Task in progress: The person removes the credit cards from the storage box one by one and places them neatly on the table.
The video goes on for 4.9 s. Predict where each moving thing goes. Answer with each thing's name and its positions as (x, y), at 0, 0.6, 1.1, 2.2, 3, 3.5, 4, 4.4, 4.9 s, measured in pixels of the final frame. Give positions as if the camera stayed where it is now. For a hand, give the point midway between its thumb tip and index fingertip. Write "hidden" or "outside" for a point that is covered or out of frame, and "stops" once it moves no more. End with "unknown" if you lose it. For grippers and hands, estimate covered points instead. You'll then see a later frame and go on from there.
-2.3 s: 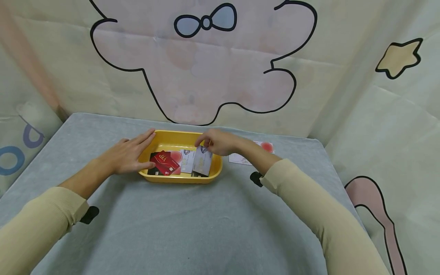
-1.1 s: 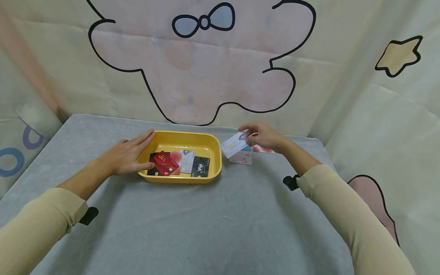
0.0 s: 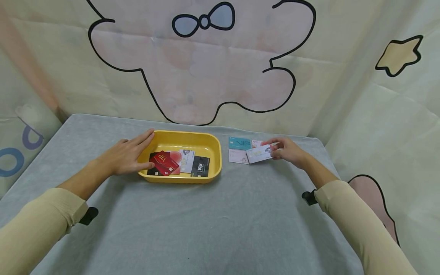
right hand: (272, 149) (278, 154) (277, 158) (233, 134) (199, 143) (189, 148) (187, 150) stops

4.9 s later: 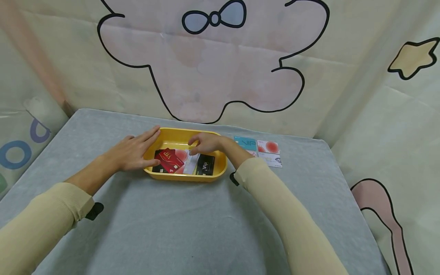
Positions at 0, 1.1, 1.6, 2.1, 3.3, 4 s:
white patterned card: (191, 163) (188, 164) (186, 164) (186, 162) (221, 146) (235, 144)
right hand: (191, 150) (183, 154) (188, 156) (192, 154) (228, 136) (247, 136)

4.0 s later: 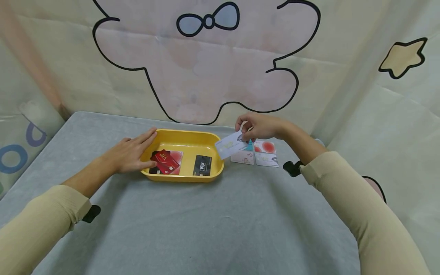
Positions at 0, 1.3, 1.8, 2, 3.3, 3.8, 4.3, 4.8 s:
white patterned card: (231, 144) (245, 168) (244, 171) (244, 171) (235, 170) stops
right hand: (243, 136) (256, 165) (255, 169) (255, 169) (209, 139) (202, 145) (198, 149) (195, 153)

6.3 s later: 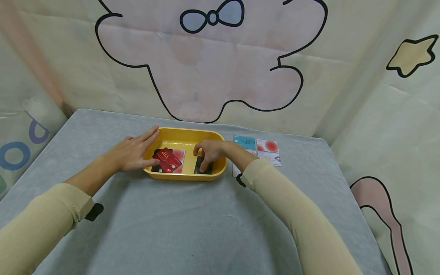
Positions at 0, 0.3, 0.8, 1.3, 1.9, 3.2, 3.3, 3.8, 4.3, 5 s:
black VIP card: (203, 166) (204, 167) (204, 169) (205, 175) (205, 174) (222, 163) (225, 162) (241, 159) (257, 163) (272, 166)
right hand: (199, 164) (200, 166) (200, 169) (201, 174) (202, 174) (220, 151) (223, 149) (241, 145) (262, 152) (281, 159)

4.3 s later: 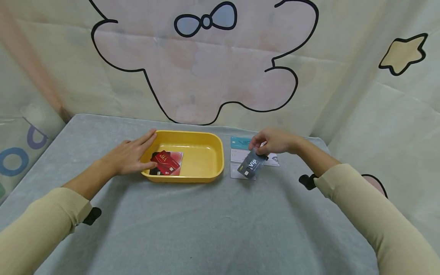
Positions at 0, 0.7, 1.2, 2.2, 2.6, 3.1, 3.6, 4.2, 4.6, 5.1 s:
black VIP card: (252, 163) (267, 166) (270, 172) stops
right hand: (258, 152) (278, 159) (282, 167) (282, 166) (265, 150) (232, 134) (208, 138) (189, 147) (178, 149) (171, 151)

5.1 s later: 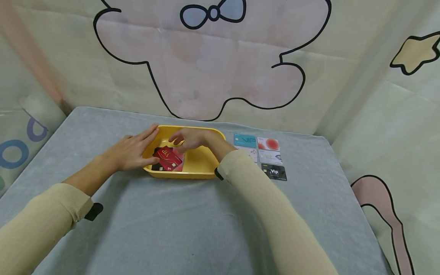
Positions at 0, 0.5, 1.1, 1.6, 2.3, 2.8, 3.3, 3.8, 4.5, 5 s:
red VIP card: (169, 159) (169, 159) (169, 161) (171, 161) (168, 160) (169, 160) (171, 159) (182, 160) (207, 149) (215, 148)
right hand: (174, 147) (166, 150) (167, 153) (170, 154) (170, 153) (172, 151) (175, 149) (184, 151) (211, 141) (222, 141)

